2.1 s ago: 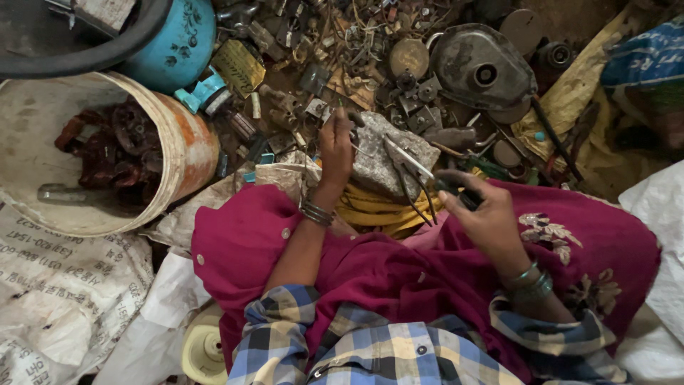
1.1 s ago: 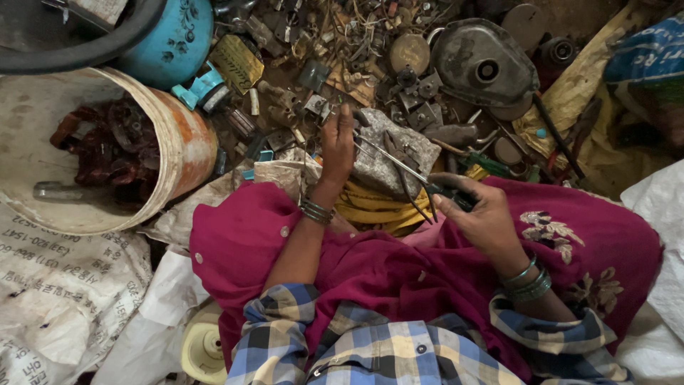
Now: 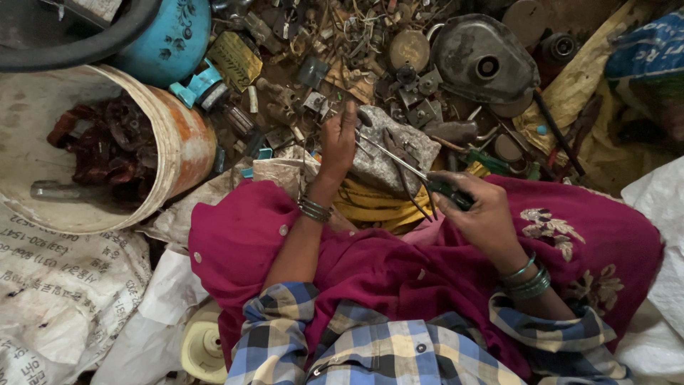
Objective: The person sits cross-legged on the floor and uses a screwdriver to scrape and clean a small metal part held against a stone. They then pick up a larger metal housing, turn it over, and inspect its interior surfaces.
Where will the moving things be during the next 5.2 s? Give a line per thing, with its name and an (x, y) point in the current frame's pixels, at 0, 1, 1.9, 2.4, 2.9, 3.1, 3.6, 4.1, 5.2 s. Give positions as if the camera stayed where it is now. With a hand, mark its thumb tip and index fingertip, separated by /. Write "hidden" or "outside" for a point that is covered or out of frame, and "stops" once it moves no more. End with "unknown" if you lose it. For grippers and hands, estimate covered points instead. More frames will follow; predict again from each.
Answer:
screwdriver with dark green handle: (415, 171) (406, 173) (404, 170) (410, 167) (410, 172) (411, 176) (403, 179) (403, 176) (422, 128)
small dark metal part with thin rods: (354, 126) (356, 127) (355, 127) (357, 130) (361, 133) (363, 134) (362, 136) (361, 135) (384, 132)
left hand: (350, 105)/(349, 135) (346, 113)/(359, 122) (343, 112)/(354, 132) (345, 112)/(356, 130) (355, 116)/(362, 132) (357, 117)/(362, 131) (358, 120)/(355, 140) (354, 117)/(355, 139) (388, 129)/(396, 124)
right hand: (433, 198)/(433, 173) (426, 193)/(430, 178) (423, 194)/(431, 174) (434, 187)/(435, 167) (430, 193)/(443, 185) (427, 197)/(438, 198) (419, 203)/(423, 189) (422, 199)/(424, 182) (415, 161)/(411, 150)

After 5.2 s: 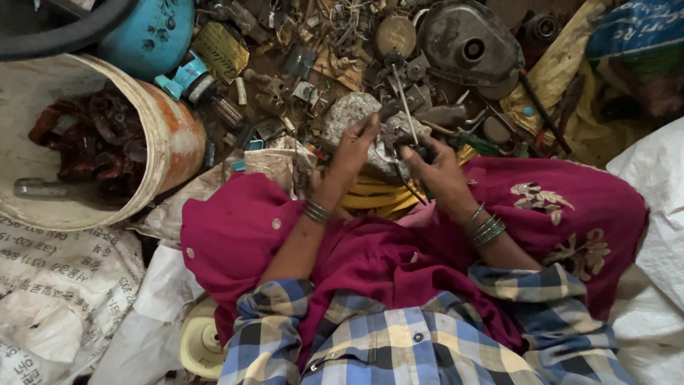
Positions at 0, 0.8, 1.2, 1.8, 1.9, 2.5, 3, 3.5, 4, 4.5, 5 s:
screwdriver with dark green handle: (409, 118) (422, 103) (407, 117) (441, 97) (444, 102) (438, 134) (425, 131) (426, 138) (467, 130) (453, 120) (417, 130)
small dark metal part with thin rods: (372, 124) hidden hidden (373, 155) (378, 161) (395, 162) (396, 161) (403, 162) (393, 162) (411, 137) (357, 118)
left hand: (376, 120)/(384, 115) (368, 119)/(365, 106) (371, 125)/(362, 104) (387, 164)/(380, 136) (396, 173)/(384, 140) (405, 171)/(401, 152) (407, 172)/(391, 138) (403, 170)/(401, 153) (396, 169)/(402, 155) (411, 146)/(415, 128) (356, 106)/(366, 107)
right hand: (404, 151)/(400, 141) (416, 128)/(425, 117) (407, 136)/(411, 117) (428, 124)/(435, 118) (433, 132)/(431, 127) (427, 157)/(421, 152) (418, 168)/(415, 156) (419, 166)/(413, 163) (443, 149)/(439, 137) (431, 145)/(429, 139) (422, 156)/(416, 134)

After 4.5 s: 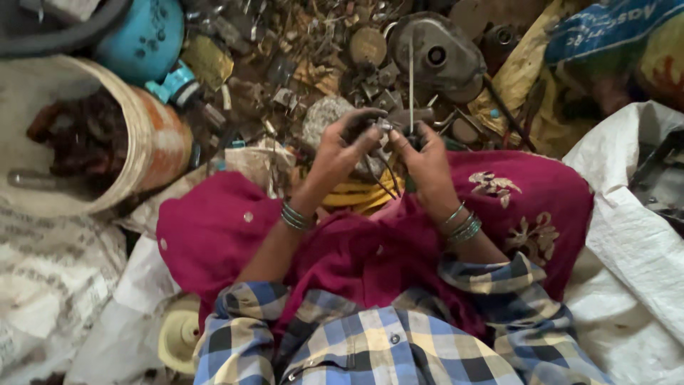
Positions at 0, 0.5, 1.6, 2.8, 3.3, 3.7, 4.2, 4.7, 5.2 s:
screwdriver with dark green handle: (411, 111) (382, 123) (369, 141) (363, 140) (366, 144) (367, 145) (368, 145) (401, 109) (374, 147)
small dark metal part with thin rods: (374, 126) (333, 118) (329, 117) (323, 115) (323, 114) (323, 114) (323, 114) (344, 133) (322, 123)
left hand: (373, 132)/(377, 118) (332, 106)/(342, 108) (322, 101)/(329, 100) (315, 100)/(328, 107) (318, 99)/(330, 103) (320, 98)/(325, 94) (320, 97)/(323, 94) (345, 122)/(350, 124) (313, 101)/(327, 108)
right hand: (392, 134)/(392, 130) (386, 146)/(383, 128) (390, 159)/(385, 145) (385, 155)/(377, 145) (387, 156)/(379, 152) (386, 157)/(379, 157) (385, 161)/(381, 153) (409, 132)/(412, 120) (383, 159)/(382, 150)

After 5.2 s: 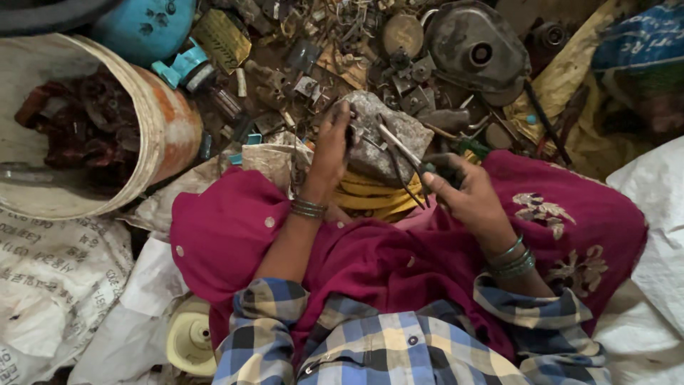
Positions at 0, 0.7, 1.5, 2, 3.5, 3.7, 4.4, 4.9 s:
screwdriver with dark green handle: (415, 161) (403, 158) (404, 156) (404, 154) (404, 161) (398, 161) (401, 162) (402, 157)
left hand: (345, 100)/(358, 106) (342, 103)/(355, 107) (345, 103)/(360, 110) (346, 102)/(358, 111) (353, 105)/(359, 106) (357, 106)/(360, 107) stops
right hand: (426, 177)/(423, 164) (422, 178)/(415, 166) (421, 180)/(421, 159) (422, 181)/(424, 156) (422, 175)/(414, 169) (416, 182)/(409, 184) (416, 185)/(417, 172) (419, 186)/(421, 167)

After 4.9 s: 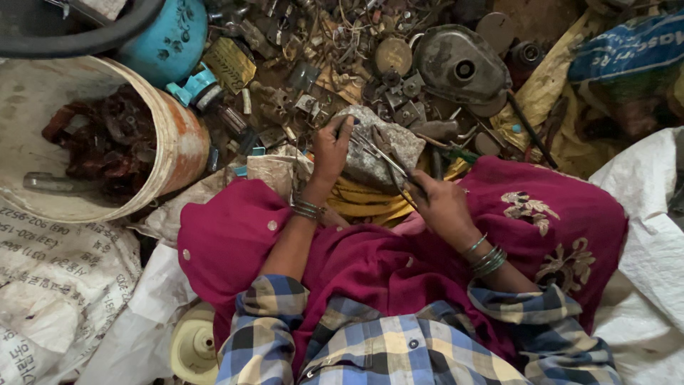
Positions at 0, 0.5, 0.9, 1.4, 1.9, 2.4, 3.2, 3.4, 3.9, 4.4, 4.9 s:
screwdriver with dark green handle: (391, 163) (395, 162) (398, 162) (402, 151) (400, 158) (420, 171) (426, 187) (414, 194) (406, 198) stops
small dark metal part with thin rods: (347, 132) (345, 131) (347, 132) (346, 136) (347, 142) (348, 139) (346, 145) (348, 152) stops
left hand: (351, 122)/(351, 119) (349, 119)/(352, 120) (353, 119)/(355, 120) (344, 118)/(354, 123) (356, 134)/(356, 124) (349, 134)/(355, 131) (349, 138)/(351, 132) (352, 141)/(357, 134) (356, 142)/(362, 142) stops
right hand: (407, 188)/(409, 171) (409, 182)/(411, 170) (416, 184)/(418, 167) (416, 174)/(422, 159) (416, 179)/(423, 158) (431, 191)/(440, 172) (440, 215)/(442, 194) (435, 219)/(433, 201) (423, 218)/(422, 201) stops

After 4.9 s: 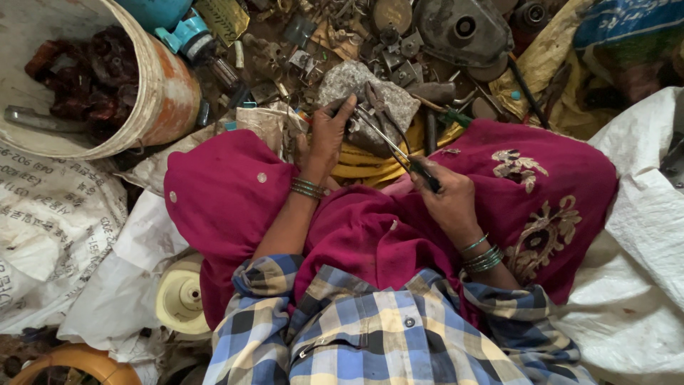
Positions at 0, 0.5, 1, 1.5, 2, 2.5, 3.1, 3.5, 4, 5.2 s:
left hand: (352, 100)/(359, 105) (355, 99)/(361, 104) (358, 101)/(362, 103) (360, 104)/(362, 103) (354, 100)/(358, 97) (349, 99)/(356, 90) (348, 97)/(357, 96) (350, 97)/(358, 96) (352, 97)/(358, 95) (361, 107)/(363, 104)
right hand: (411, 174)/(416, 155) (412, 174)/(416, 154) (424, 171)/(414, 160) (408, 178)/(407, 164) (413, 170)/(420, 149) (414, 170)/(420, 148) (407, 172)/(413, 152) (408, 172)/(412, 151) (410, 172)/(414, 152) (411, 177)/(406, 169)

